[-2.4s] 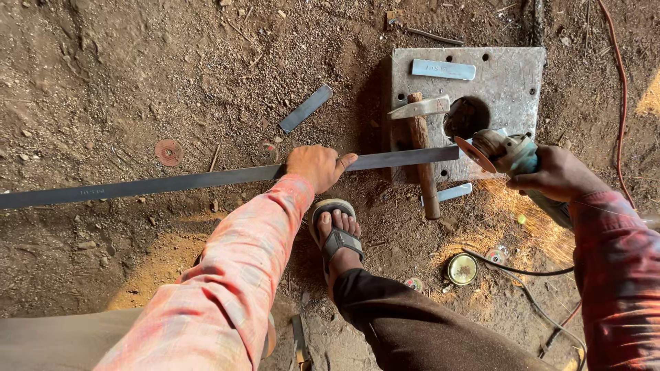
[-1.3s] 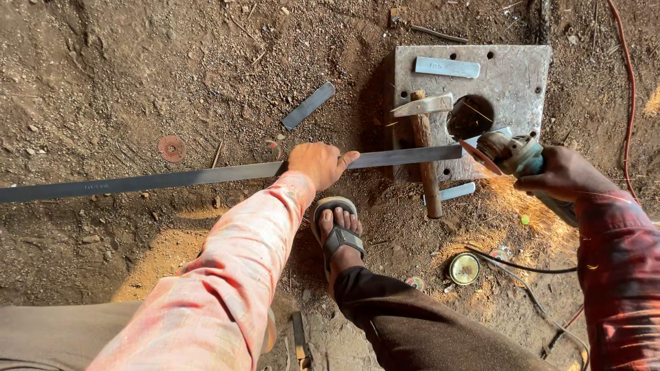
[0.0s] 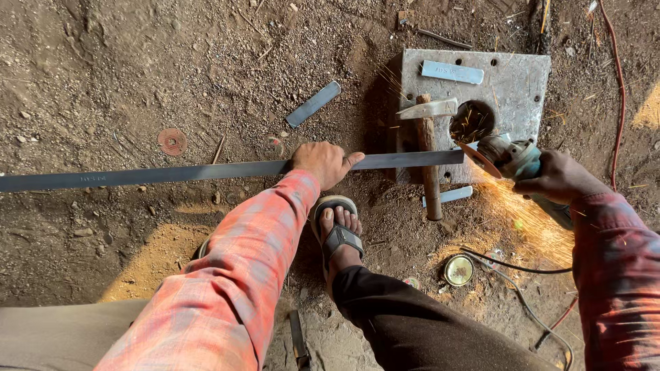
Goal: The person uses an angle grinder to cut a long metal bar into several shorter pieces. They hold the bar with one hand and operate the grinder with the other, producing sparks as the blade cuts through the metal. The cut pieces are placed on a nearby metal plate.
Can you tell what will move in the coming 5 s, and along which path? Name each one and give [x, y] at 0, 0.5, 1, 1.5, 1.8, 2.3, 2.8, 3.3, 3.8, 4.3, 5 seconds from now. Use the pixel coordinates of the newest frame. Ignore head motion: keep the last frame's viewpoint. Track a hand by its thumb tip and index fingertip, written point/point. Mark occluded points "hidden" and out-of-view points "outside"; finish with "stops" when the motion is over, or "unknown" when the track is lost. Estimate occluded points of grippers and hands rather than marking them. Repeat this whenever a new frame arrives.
teal angle grinder: [525, 166] [524, 169] [523, 167] [510, 199] [520, 181] [521, 168] [490, 201] [499, 206] [505, 198] [521, 188] [525, 161]
left hand: [364, 155]/[333, 168] [363, 157]/[332, 169] [364, 158]/[334, 168] [365, 158]/[333, 168] [363, 158]/[332, 168] [366, 157]/[335, 166] [365, 158]/[333, 168] [365, 172]/[332, 166] [332, 173]/[331, 168] stops
right hand: [516, 188]/[521, 180] [518, 191]/[526, 174] [517, 188]/[523, 170] [498, 207]/[499, 198] [514, 198]/[511, 181] [516, 192]/[536, 171] [475, 217]/[508, 211] [481, 217]/[510, 214] [488, 216]/[521, 208] [510, 204]/[512, 190] [521, 186]/[523, 173]

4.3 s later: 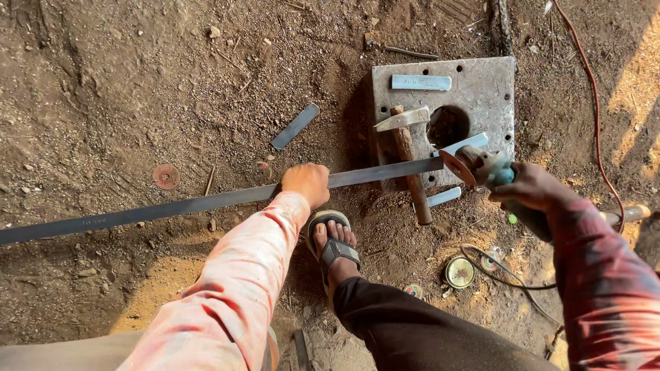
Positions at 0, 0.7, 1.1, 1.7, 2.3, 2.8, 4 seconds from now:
long flat metal bar: [221, 200] [220, 201] [219, 201] [215, 199] [213, 205] [219, 202] [235, 210]
teal angle grinder: [501, 180] [500, 154] [495, 150] [492, 181] [492, 237] [500, 231] [506, 203]
left hand: [318, 188]/[318, 184] [319, 190]/[318, 186] [320, 190]/[319, 185] [321, 186]/[319, 184] [344, 196]/[327, 194] [322, 181]/[317, 185] [323, 197]/[320, 195]
right hand: [493, 197]/[494, 183] [500, 179]/[501, 166] [505, 173]/[503, 158] [482, 204]/[494, 183] [483, 237]/[483, 234] [484, 231]/[487, 226] [493, 219]/[497, 202]

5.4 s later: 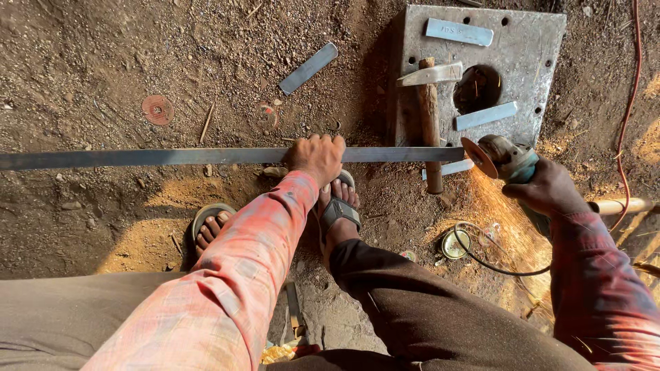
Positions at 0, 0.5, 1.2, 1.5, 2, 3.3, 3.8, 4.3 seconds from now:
long flat metal bar: [229, 156] [229, 156] [228, 156] [227, 157] [223, 156] [231, 150] [228, 140] [229, 135]
teal angle grinder: [523, 173] [521, 175] [527, 170] [527, 167] [522, 159] [516, 202] [498, 181] [472, 197]
left hand: [334, 152]/[331, 149] [334, 147]/[332, 144] [334, 151]/[332, 147] [332, 152]/[331, 147] [332, 149]/[332, 144] [334, 137]/[331, 137] [333, 131]/[332, 127] [332, 131]/[336, 123]
right hand: [506, 190]/[515, 171] [507, 190]/[514, 169] [515, 189]/[518, 164] [518, 185]/[525, 169] [510, 182]/[510, 155] [513, 198]/[511, 186] [479, 193]/[505, 183] [454, 210]/[482, 202]

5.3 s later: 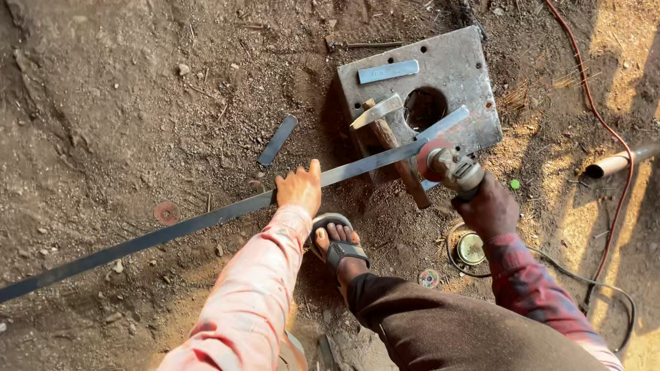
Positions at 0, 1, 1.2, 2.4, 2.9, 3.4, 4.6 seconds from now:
long flat metal bar: [214, 217] [218, 206] stops
teal angle grinder: [466, 180] [493, 144] [491, 143] [490, 132] [500, 134] [501, 136] [495, 127]
left hand: [311, 181]/[311, 169] [305, 184]/[304, 151] [305, 183]/[304, 148] [307, 178]/[306, 152] [308, 171]/[307, 157] [307, 168]/[307, 153] [311, 167]/[310, 152]
right hand: [455, 198]/[478, 182] [493, 162]/[487, 149] [487, 162]/[479, 146] [485, 150]/[477, 134] [498, 155]/[493, 139] [501, 156]/[497, 144] [498, 150]/[496, 126]

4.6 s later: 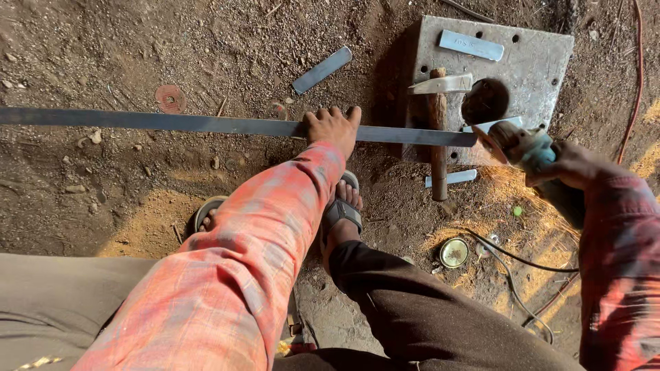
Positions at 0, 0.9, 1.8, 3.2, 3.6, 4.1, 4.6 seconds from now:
long flat metal bar: [238, 126] [236, 128] [244, 137] [272, 142] [290, 148] stops
teal angle grinder: [539, 162] [534, 160] [493, 210] [493, 248] [495, 235] [494, 215] [492, 213]
left hand: [346, 127]/[351, 112] [350, 132]/[355, 115] [345, 151]/[358, 115] [369, 157]/[355, 150] [355, 152]/[348, 144] stops
right hand: [533, 185]/[540, 162] [526, 183]/[529, 169] [475, 216]/[500, 217] [497, 233]/[486, 226] [485, 227]/[482, 223] [477, 218]/[493, 209] [476, 216]/[497, 207]

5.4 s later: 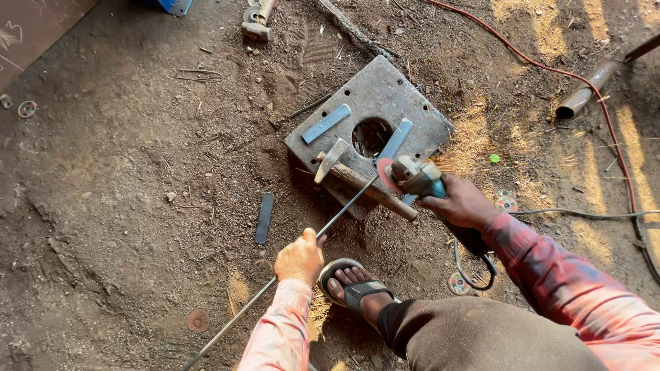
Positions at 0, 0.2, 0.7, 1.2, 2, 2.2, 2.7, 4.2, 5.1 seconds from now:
long flat metal bar: [272, 281] [274, 281] [268, 281] [270, 275] [270, 276] [270, 275] [254, 283] [267, 259] hidden
teal angle grinder: [435, 190] [439, 190] [444, 184] [445, 178] [446, 174] [441, 157] [435, 183] [432, 198] hidden
right hand: [422, 203]/[436, 192] [425, 200]/[432, 195] [430, 191]/[429, 188] [435, 180]/[431, 180] [430, 178]/[427, 174] [430, 163]/[426, 159] [425, 198]/[432, 176] [420, 209]/[429, 186] unknown

